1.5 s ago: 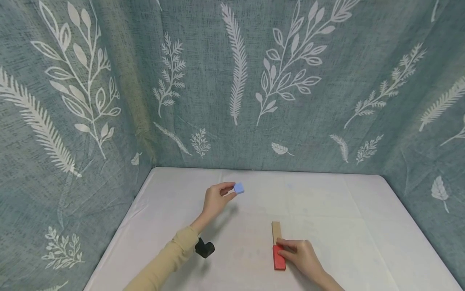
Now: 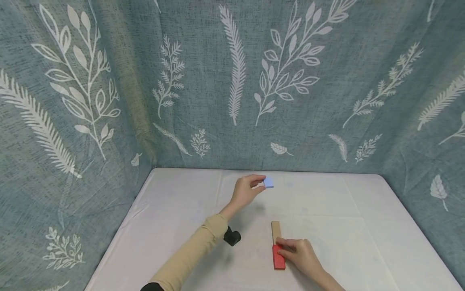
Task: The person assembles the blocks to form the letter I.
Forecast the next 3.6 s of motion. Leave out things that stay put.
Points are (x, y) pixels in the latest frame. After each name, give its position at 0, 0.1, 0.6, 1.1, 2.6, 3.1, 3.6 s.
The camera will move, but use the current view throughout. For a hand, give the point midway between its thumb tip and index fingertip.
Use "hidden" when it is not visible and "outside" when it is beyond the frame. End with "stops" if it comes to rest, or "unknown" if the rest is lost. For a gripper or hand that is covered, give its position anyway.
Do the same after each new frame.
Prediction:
small blue cube block: (269, 183) (270, 183) (273, 190) (275, 197) (275, 211) stops
left hand: (255, 181) (257, 182) (260, 188) (262, 195) (262, 208) stops

